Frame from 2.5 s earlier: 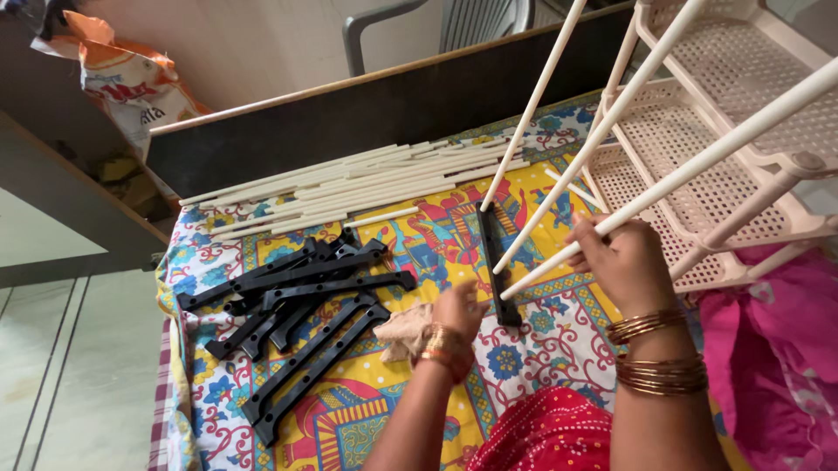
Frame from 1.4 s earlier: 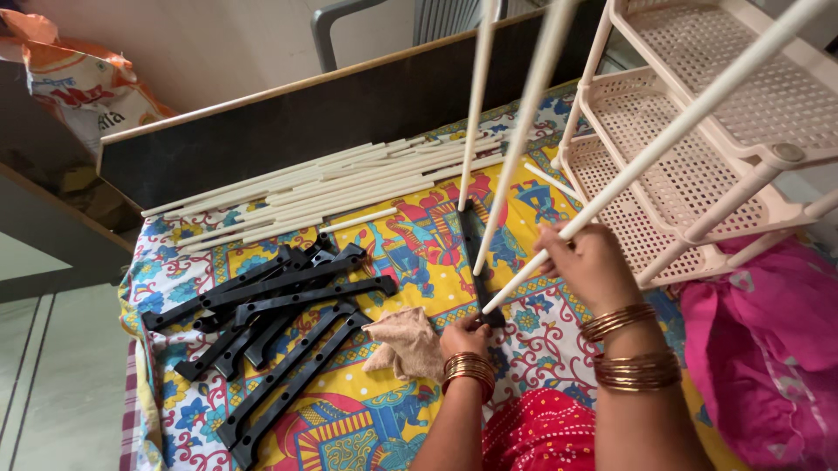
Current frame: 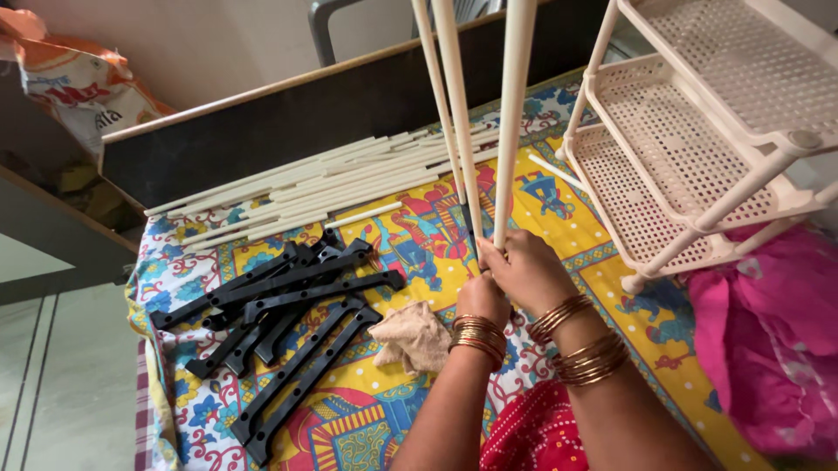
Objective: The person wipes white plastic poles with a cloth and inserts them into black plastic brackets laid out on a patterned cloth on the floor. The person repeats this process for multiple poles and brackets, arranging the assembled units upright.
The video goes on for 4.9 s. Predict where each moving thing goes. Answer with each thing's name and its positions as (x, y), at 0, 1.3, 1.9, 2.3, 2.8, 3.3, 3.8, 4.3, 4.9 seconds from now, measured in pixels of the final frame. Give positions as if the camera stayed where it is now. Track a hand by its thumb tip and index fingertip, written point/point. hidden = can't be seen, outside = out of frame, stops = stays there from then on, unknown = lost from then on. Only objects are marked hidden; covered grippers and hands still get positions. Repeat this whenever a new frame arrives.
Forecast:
beige wiping cloth: (410, 336) (410, 336) (408, 344) (415, 340) (381, 274) (402, 268) (394, 267) (394, 264) (382, 264)
white plastic pole: (512, 118) (694, 136) (687, 121) (590, 202) stops
white plastic pole: (343, 204) (343, 204) (343, 204) (343, 204) (343, 204) (343, 204) (341, 200) (305, 220) (266, 167)
left hand: (501, 287)/(500, 287) (486, 319)/(474, 295) (436, 338)/(422, 305) (416, 349)/(406, 328) (385, 272)/(373, 271) (359, 228)/(350, 204) (364, 220)/(353, 196) (343, 214)/(333, 209) (280, 164)/(283, 165)
right hand: (479, 245)/(490, 264) (548, 232)/(548, 232) (521, 256)/(559, 235) (476, 319)/(480, 306) (403, 282)/(400, 258) (436, 274)/(429, 259) (426, 279)/(416, 264) (427, 276)/(418, 260) (421, 256)/(411, 248)

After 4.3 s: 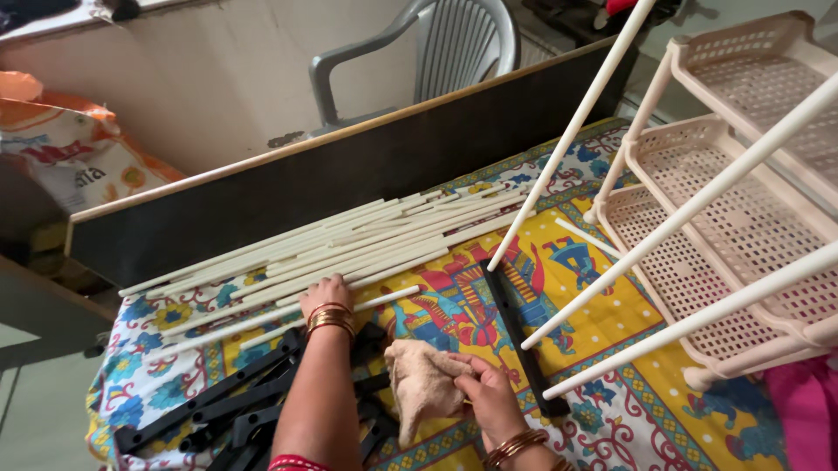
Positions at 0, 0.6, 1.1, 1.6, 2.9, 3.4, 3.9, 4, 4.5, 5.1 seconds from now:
beige wiping cloth: (422, 382) (413, 379) (367, 426) (384, 449) outside outside outside outside (435, 409) (425, 425)
white plastic pole: (308, 304) (265, 284) outside outside outside (98, 445) outside outside outside outside
left hand: (350, 290)/(338, 283) (283, 264)/(286, 264) (312, 407)/(318, 416) outside outside (225, 447)/(240, 439) outside outside outside outside
right hand: (455, 378)/(442, 356) (451, 361)/(438, 349) outside/(340, 446) (372, 452)/(374, 448) outside outside outside outside (432, 410)/(414, 413) (393, 453)/(379, 454)

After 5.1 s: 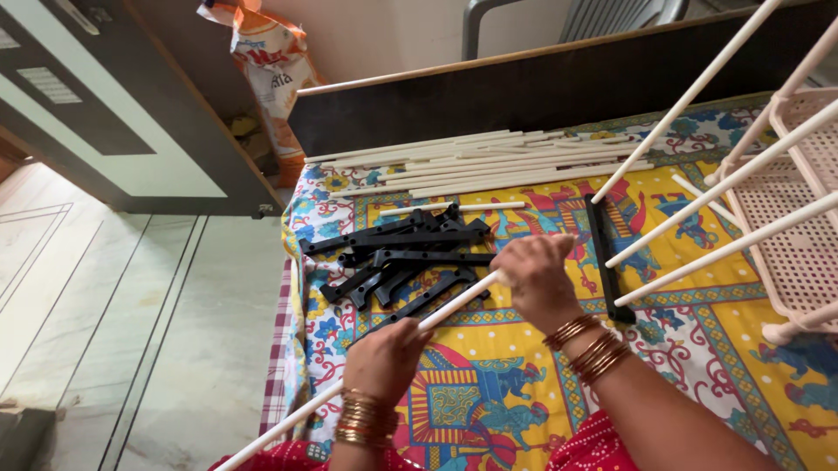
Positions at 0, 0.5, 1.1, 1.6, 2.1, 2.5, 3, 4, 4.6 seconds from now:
beige wiping cloth: (530, 262) (517, 272) (585, 237) (529, 277) (764, 270) (761, 256) (749, 249) (717, 243) (704, 238)
white plastic pole: (731, 249) (731, 249) (731, 249) (731, 249) (731, 249) outside outside outside (805, 96)
white plastic pole: (399, 340) (433, 324) (558, 254) (433, 164) (450, 83) (530, 66) (561, 70) (630, 84) (629, 80)
left hand: (429, 330)/(413, 336) (465, 304)/(456, 307) (469, 349)/(457, 356) (502, 305)/(503, 293) (577, 184)/(580, 181) (596, 190)/(600, 185) (602, 197)/(604, 192) (607, 202)/(614, 197) (603, 207)/(610, 202)
right hand: (505, 269)/(496, 266) (534, 243)/(515, 228) (605, 201)/(597, 197) (528, 252)/(528, 243) outside/(814, 253) (797, 216)/(820, 215) (761, 210)/(767, 217) (701, 209)/(717, 217) (681, 206)/(702, 215)

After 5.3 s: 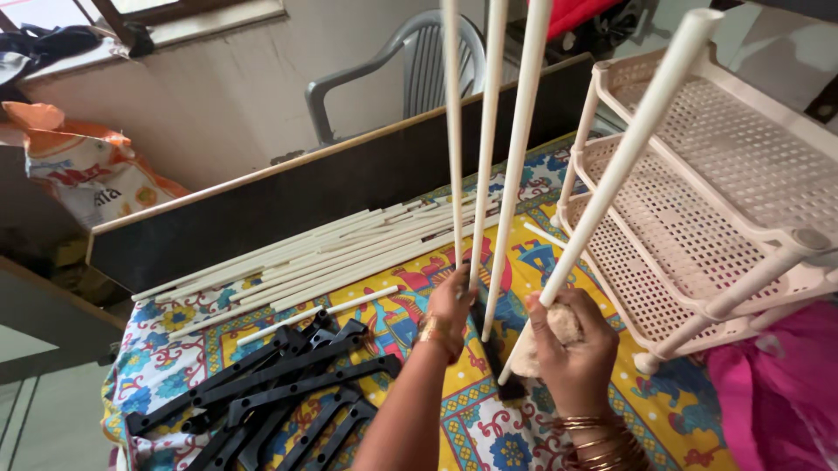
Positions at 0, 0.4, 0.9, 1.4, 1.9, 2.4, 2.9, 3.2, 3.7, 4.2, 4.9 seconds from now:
beige wiping cloth: (550, 335) (588, 325) (593, 327) (603, 324) (542, 355) (422, 426) (414, 439) (419, 422) (420, 447) outside (415, 438)
white plastic pole: (608, 190) (695, 214) (696, 214) (687, 210) (558, 360) stops
white plastic pole: (486, 147) (572, 144) (552, 151) (543, 161) (527, 200) stops
black plastic bracket: (304, 405) (304, 405) (304, 405) (304, 405) (304, 405) (304, 405) (318, 398) (317, 410) outside outside outside
left hand: (465, 273)/(466, 271) (487, 345)/(489, 339) (489, 354)/(468, 338) (489, 355)/(466, 339) (446, 361)/(432, 344) (289, 420)/(267, 396) (274, 422)/(263, 391) (279, 421)/(269, 415) outside outside outside
right hand: (531, 302)/(543, 299) (599, 282)/(598, 288) (603, 278)/(604, 279) (600, 282)/(625, 271) (530, 318)/(552, 312) (438, 365)/(412, 392) (420, 391)/(403, 409) (431, 374)/(421, 376) (420, 417)/(432, 404) outside (441, 449)/(406, 409)

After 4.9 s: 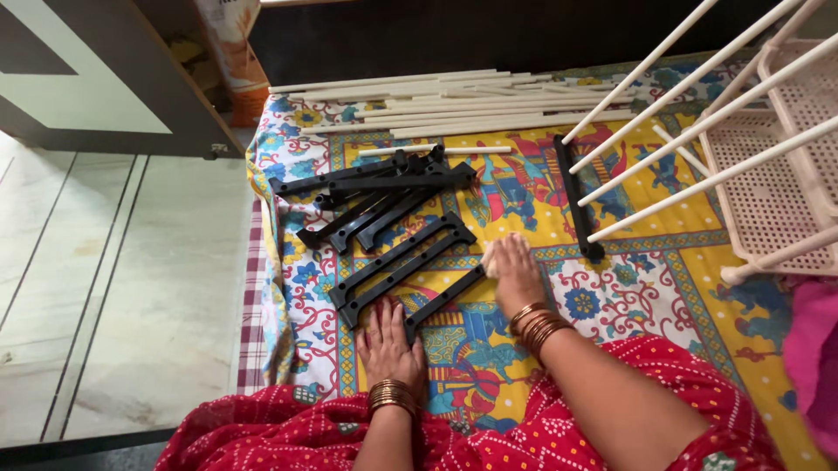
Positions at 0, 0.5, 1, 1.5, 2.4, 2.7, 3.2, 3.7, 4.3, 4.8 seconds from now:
beige wiping cloth: (498, 262) (439, 292) (491, 259) (426, 323) (423, 318) (512, 272) (495, 245) (428, 305) (436, 298) (464, 266)
black plastic bracket: (453, 292) (471, 279) (464, 286) (467, 282) (466, 275) (445, 283) (449, 290) (456, 281) (461, 274) (447, 290)
left hand: (416, 339)/(394, 301) (416, 339)/(394, 300) (418, 340)/(395, 301) (417, 338)/(396, 308) (415, 335)/(397, 310) (402, 309)/(402, 318) (399, 305)/(411, 331) stops
right hand: (517, 276)/(497, 238) (438, 330)/(414, 307) (500, 278)/(481, 256) (435, 333)/(423, 329) (432, 333)/(408, 315) (537, 262)/(539, 243) (499, 259)/(500, 227) (443, 337)/(417, 307) (452, 326)/(423, 300) (482, 309)/(466, 272)

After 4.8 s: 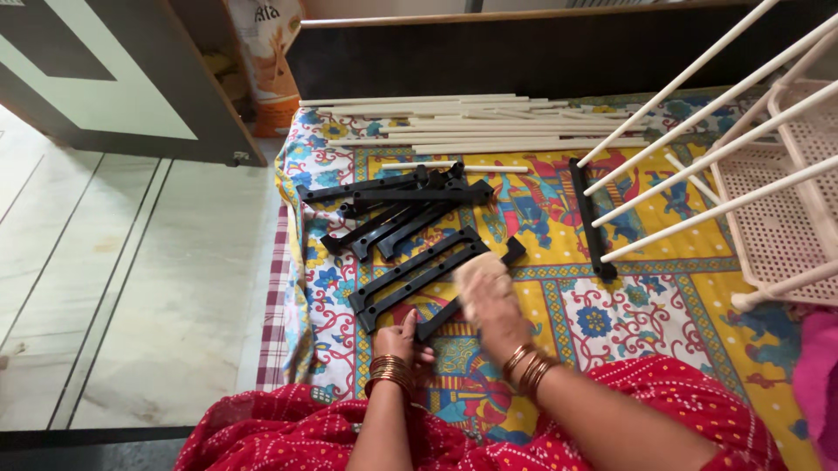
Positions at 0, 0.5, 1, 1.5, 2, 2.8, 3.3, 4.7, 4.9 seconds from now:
beige wiping cloth: (479, 277) (515, 269) (508, 273) (480, 297) (505, 282) (581, 356) (543, 329) (569, 297) (567, 269)
black plastic bracket: (461, 300) (471, 290) (475, 288) (484, 291) (477, 297) (505, 303) (538, 229) (525, 232) (520, 251)
left hand: (413, 310)/(422, 338) (431, 315)/(424, 314) (437, 327)/(422, 313) (436, 334)/(419, 307) (437, 340)/(424, 316) (448, 299)/(450, 274) (513, 236)/(514, 234) (518, 217)/(534, 227) (527, 240)/(537, 251)
right hand: (495, 320)/(481, 283) (519, 278)/(517, 277) (502, 305)/(492, 282) (495, 285)/(496, 286) (505, 313)/(480, 275) (558, 334)/(558, 293) (546, 289)/(553, 300) (580, 263)/(587, 236) (589, 249)/(598, 196)

